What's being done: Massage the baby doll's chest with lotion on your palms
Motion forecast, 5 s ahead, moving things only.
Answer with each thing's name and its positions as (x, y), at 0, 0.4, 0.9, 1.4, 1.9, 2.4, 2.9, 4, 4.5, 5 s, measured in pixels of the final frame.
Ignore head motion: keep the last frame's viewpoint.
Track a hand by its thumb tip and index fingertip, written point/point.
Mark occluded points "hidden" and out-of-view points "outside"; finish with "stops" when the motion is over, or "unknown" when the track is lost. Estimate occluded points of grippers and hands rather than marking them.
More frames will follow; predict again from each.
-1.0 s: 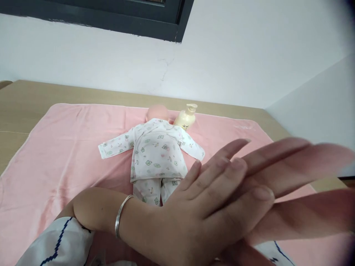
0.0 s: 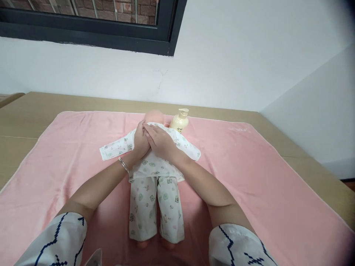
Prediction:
left hand: (148, 126)/(148, 121) (149, 129)/(151, 123) (146, 128)/(148, 124) (145, 130)/(149, 127) (146, 133)/(149, 130) (150, 135)/(150, 129) (151, 136)/(152, 133) (151, 136)/(153, 135) (151, 136)/(153, 133) (151, 137)/(152, 130)
right hand: (148, 133)/(144, 124) (151, 134)/(154, 125) (152, 135)/(157, 124) (155, 137)/(158, 127) (153, 140)/(156, 128) (156, 134)/(159, 127) (157, 138)/(158, 133) (156, 138)/(157, 131) (155, 137)/(157, 129) (156, 136)/(161, 128)

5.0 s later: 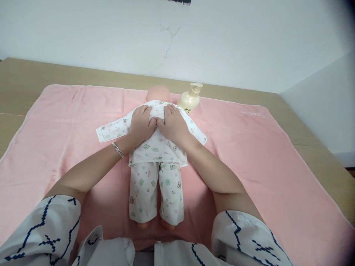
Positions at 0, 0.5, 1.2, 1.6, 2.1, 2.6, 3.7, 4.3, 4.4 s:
left hand: (153, 118)/(153, 109) (153, 117)/(152, 108) (152, 117)/(151, 111) (152, 117)/(153, 117) (153, 116)/(153, 109) (152, 118)/(155, 113) (152, 116)/(154, 107) (154, 119)/(155, 116) (153, 118)/(154, 110)
right hand: (158, 118)/(164, 107) (158, 117)/(164, 107) (159, 117)/(165, 114) (160, 116)/(164, 117) (160, 116)/(164, 117) (159, 118)/(159, 112) (158, 119)/(157, 107) (160, 124)/(161, 112) (158, 120)/(160, 109)

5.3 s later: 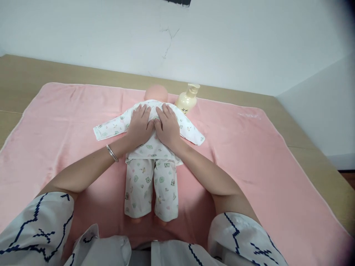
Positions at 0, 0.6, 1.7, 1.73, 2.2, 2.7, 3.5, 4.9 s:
left hand: (152, 120)/(152, 109) (152, 122)/(152, 112) (151, 124)/(153, 113) (151, 124)/(153, 114) (150, 126)/(153, 121) (150, 126)/(152, 116) (152, 124)/(154, 114) (152, 122)/(152, 111)
right hand: (157, 120)/(157, 108) (155, 125)/(155, 110) (156, 123)/(153, 110) (156, 124)/(153, 111) (157, 128)/(155, 116) (157, 127)/(161, 112) (156, 127)/(156, 113) (156, 124)/(155, 111)

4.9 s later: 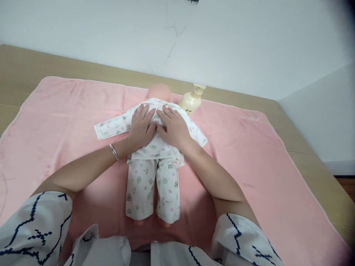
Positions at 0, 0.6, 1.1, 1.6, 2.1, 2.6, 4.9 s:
left hand: (156, 122)/(155, 110) (156, 123)/(157, 110) (158, 128)/(163, 119) (159, 124)/(161, 116) (185, 79)/(187, 77) (157, 82)/(172, 89) (129, 142)/(152, 101)
right hand: (159, 124)/(158, 110) (159, 120)/(156, 109) (164, 120)/(158, 112) (164, 115)/(155, 111) (190, 97)/(196, 76) (185, 99)/(183, 89) (119, 225)/(148, 155)

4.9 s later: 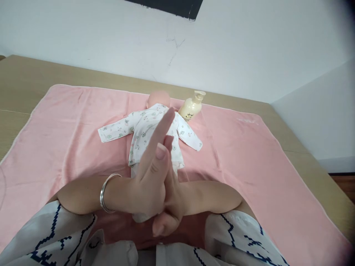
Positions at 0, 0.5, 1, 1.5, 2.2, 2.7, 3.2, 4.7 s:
left hand: (155, 141)/(170, 107) (133, 93)/(143, 84) (148, 109)/(154, 107) (150, 113)/(154, 108) (154, 122)/(153, 113) (157, 128)/(157, 119) stops
right hand: (139, 218)/(166, 153) (153, 161)/(156, 121) (157, 122)/(156, 111) (158, 121)/(160, 109) (163, 123)/(167, 114) (162, 131)/(166, 117) (162, 126)/(165, 114) (160, 124)/(162, 111)

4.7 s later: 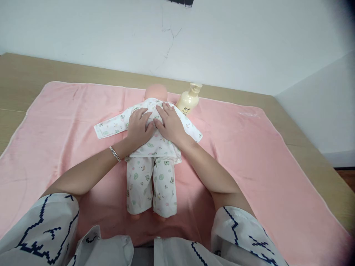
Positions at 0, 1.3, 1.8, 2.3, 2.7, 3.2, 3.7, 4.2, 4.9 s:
left hand: (151, 122)/(153, 114) (151, 122)/(154, 118) (151, 122)/(154, 115) (151, 121)/(154, 112) (150, 122)/(151, 113) (150, 124)/(153, 121) (150, 122)/(154, 115) (152, 121)/(153, 111) (151, 121)/(148, 107)
right hand: (155, 119)/(157, 106) (156, 122)/(156, 110) (155, 120)/(156, 107) (155, 119)/(156, 106) (155, 121)/(157, 109) (155, 123)/(157, 114) (156, 121)/(156, 107) (155, 120)/(156, 107) (158, 115)/(159, 100)

